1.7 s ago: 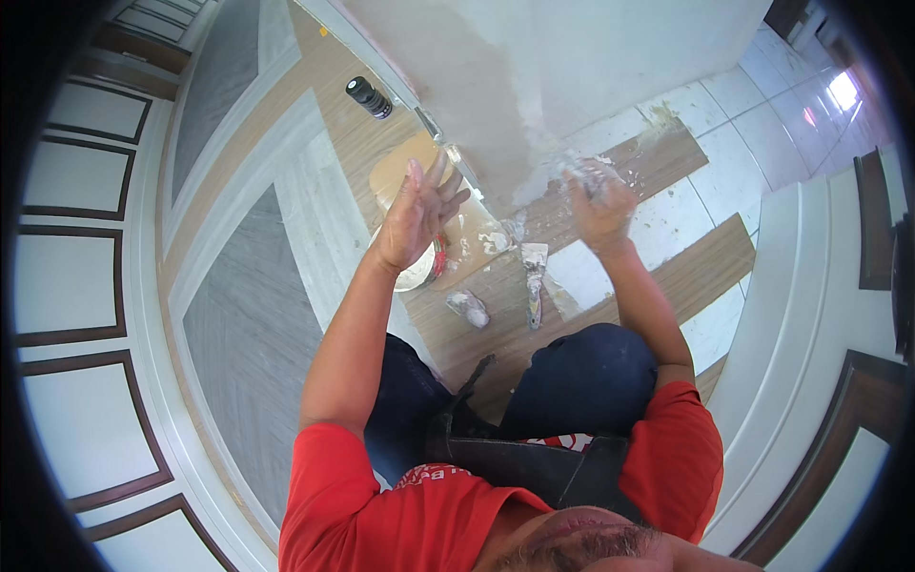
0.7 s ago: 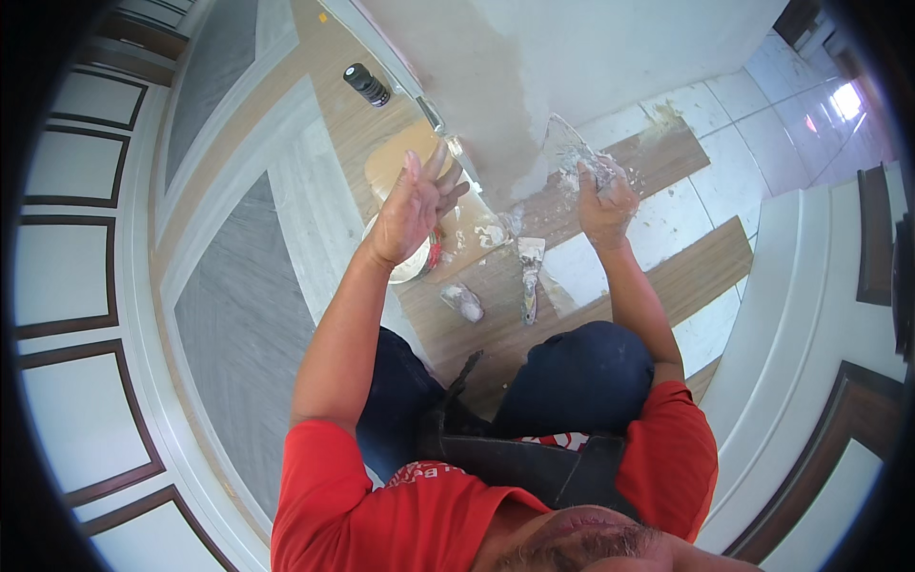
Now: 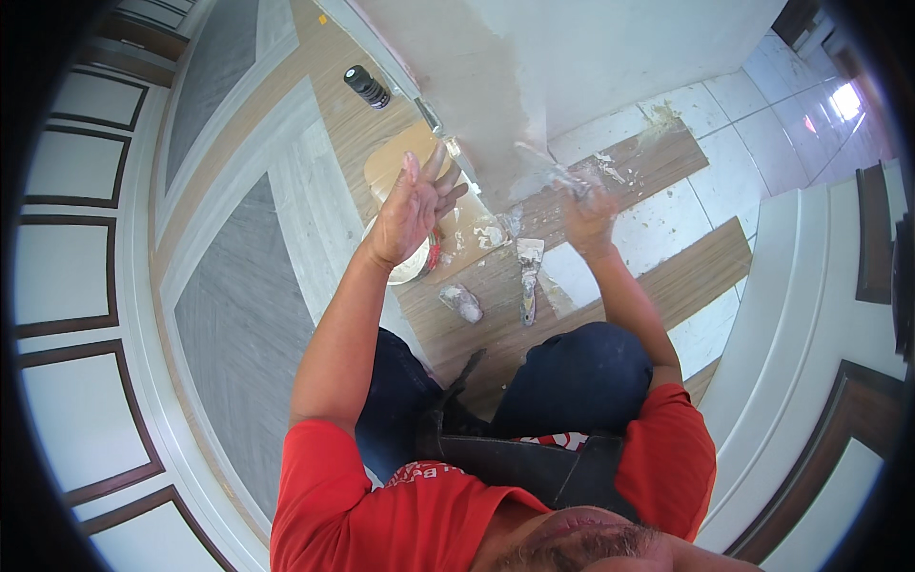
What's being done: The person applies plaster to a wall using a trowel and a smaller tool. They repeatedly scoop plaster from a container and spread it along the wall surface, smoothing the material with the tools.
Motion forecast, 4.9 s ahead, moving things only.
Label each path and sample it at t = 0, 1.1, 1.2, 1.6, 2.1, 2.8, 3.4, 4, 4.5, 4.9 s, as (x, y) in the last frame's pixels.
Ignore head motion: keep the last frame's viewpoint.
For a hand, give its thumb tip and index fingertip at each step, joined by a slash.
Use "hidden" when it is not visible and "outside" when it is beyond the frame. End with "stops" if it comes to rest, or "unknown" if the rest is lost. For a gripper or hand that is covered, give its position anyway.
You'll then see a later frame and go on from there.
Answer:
wide plaster-covered scraper trowel: (555, 170) (528, 187) (525, 187) (577, 156) (523, 196) (584, 152) (572, 155) (529, 196) (535, 157) (613, 130)
right hand: (559, 183)/(568, 173) (532, 191)/(535, 182) (531, 188)/(535, 180) (578, 167)/(583, 160) (540, 216)/(526, 203) (592, 166)/(601, 158) (577, 164)/(582, 156) (546, 213)/(531, 199) (565, 181)/(547, 169) (615, 151)/(627, 139)

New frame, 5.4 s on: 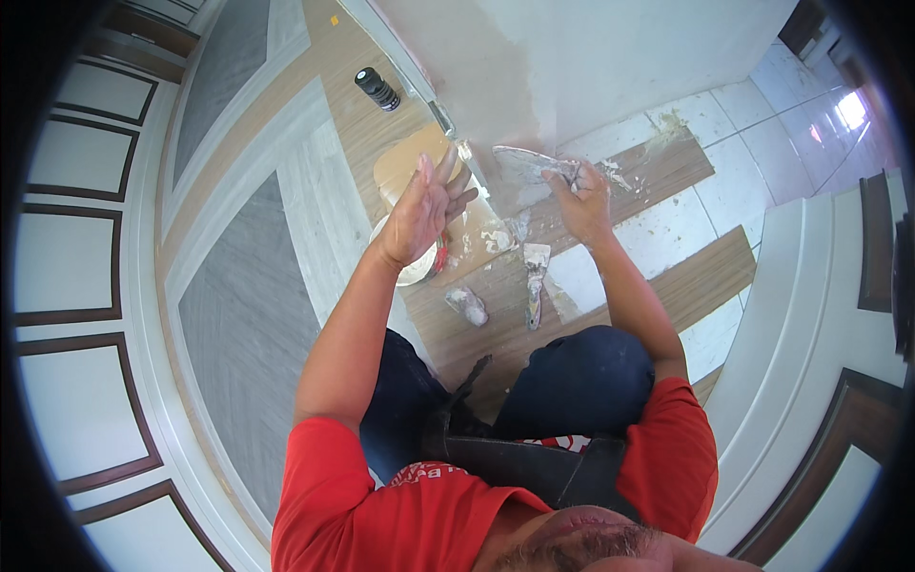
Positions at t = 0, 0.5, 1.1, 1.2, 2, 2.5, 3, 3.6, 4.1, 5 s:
wide plaster-covered scraper trowel: (536, 166) (542, 193) (531, 155) (529, 148) (541, 121) (613, 96) (516, 144) (592, 71) (533, 146) (518, 148)
right hand: (553, 172)/(561, 160) (564, 215)/(545, 199) (565, 182)/(543, 160) (566, 174)/(542, 152) (552, 127)/(557, 119) (613, 108)/(620, 99) (542, 157)/(539, 143) (612, 90)/(626, 79) (545, 151)/(550, 142) (537, 156)/(543, 142)

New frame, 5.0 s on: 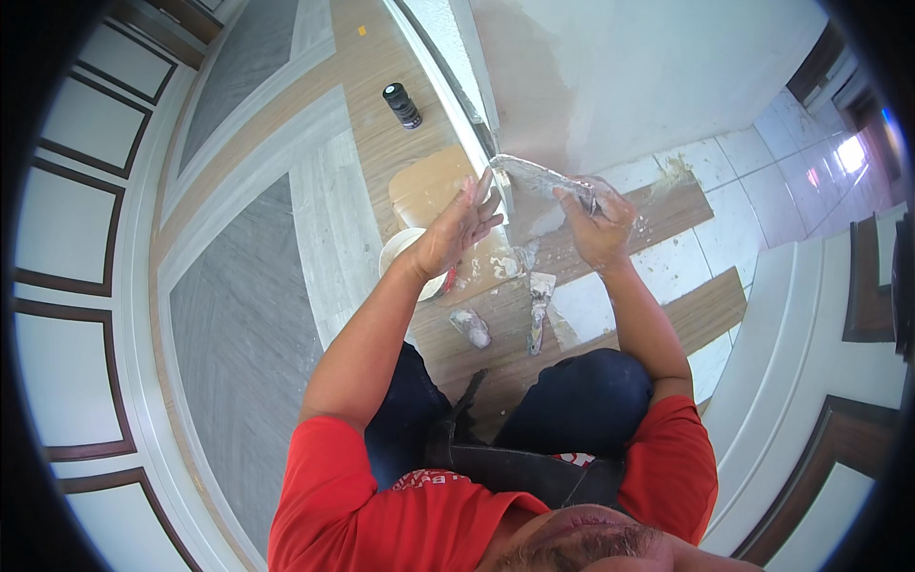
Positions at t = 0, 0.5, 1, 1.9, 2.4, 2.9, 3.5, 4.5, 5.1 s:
wide plaster-covered scraper trowel: (545, 182) (641, 149) (566, 152) (577, 125) (556, 179) (568, 131) (655, 73) (622, 102) (573, 119)
right hand: (561, 191)/(568, 178) (647, 166)/(656, 163) (582, 163)/(589, 150) (586, 124)/(593, 122) (591, 190)/(583, 179) (594, 138)/(596, 127) (664, 81)/(674, 75) (639, 111)/(648, 103) (595, 126)/(598, 117)

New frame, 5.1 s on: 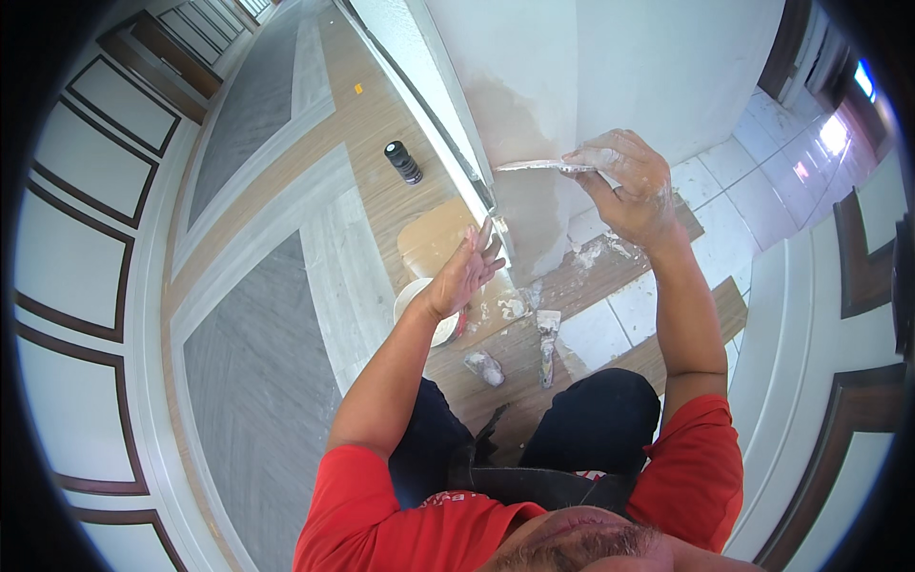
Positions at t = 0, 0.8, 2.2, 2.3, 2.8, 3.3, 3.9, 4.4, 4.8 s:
wide plaster-covered scraper trowel: (555, 167) (627, 125) (567, 257) (565, 256) (563, 268) (558, 249) (590, 245) (602, 264) (595, 305)
right hand: (574, 171)/(575, 162) (642, 132)/(654, 125) (571, 262)/(574, 252) (568, 259)/(570, 250) (581, 277)/(572, 266) (582, 259)/(569, 247) (594, 254)/(594, 243) (595, 269)/(596, 265) (594, 311)/(592, 301)

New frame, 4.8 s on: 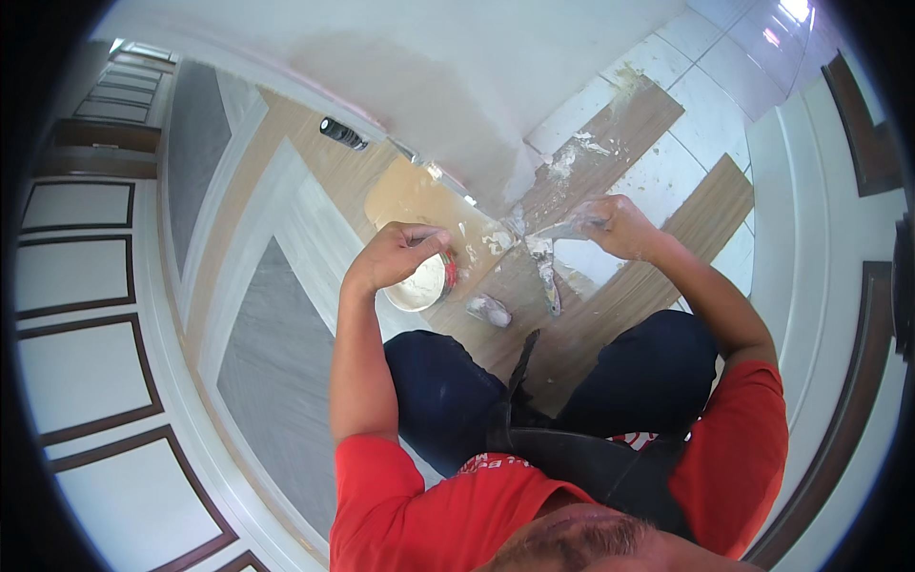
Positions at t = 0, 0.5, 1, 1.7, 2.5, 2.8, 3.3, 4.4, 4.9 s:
wide plaster-covered scraper trowel: (563, 229) (386, 302) (403, 308) (429, 318) hidden hidden hidden hidden hidden
narrow putty knife: (546, 272) (546, 272) (546, 272) (539, 255) (533, 220) (499, 211) (486, 200) (504, 200) (481, 201)
left hand: (446, 237)/(443, 240) (319, 263)/(314, 239) (292, 277)/(290, 243) (315, 276)/(315, 230) (411, 183)/(403, 179) (483, 224)/(462, 207) (496, 242)/(458, 203) (506, 235)/(474, 204) (483, 221)/(462, 201)
right hand: (576, 227)/(572, 215) (448, 277)/(446, 275) (428, 315)/(430, 311) (525, 267)/(539, 258) (515, 222)/(535, 210) (474, 219)/(495, 196) (457, 216)/(477, 188) (479, 212)/(501, 191) (459, 220)/(476, 193)

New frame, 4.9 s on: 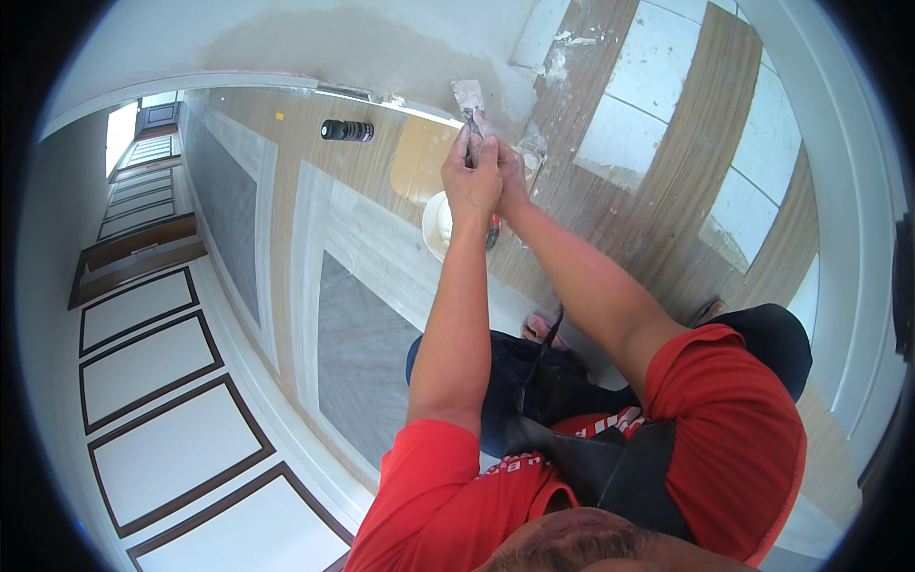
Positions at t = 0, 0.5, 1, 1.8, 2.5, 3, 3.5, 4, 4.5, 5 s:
narrow putty knife: (470, 113) (458, 110) (458, 104) (455, 102) (462, 106) (496, 89) (464, 68) (643, 56) (544, 102) (479, 102)
left hand: (490, 138)/(467, 131) (483, 137)/(459, 128) (486, 138)/(458, 130) (477, 136)/(451, 122) (494, 127)/(470, 111) (528, 101)/(499, 89) (455, 114)/(439, 113) (448, 102)/(438, 104) (402, 117)/(401, 119) (413, 118)/(407, 116)
right hand: (468, 147)/(476, 118) (455, 157)/(468, 116) (460, 153)/(467, 116) (449, 153)/(458, 122) (470, 133)/(470, 108) (500, 91)/(506, 76) (461, 76)/(473, 65) (605, 51)/(605, 57) (534, 106)/(561, 88) (482, 112)/(489, 86)

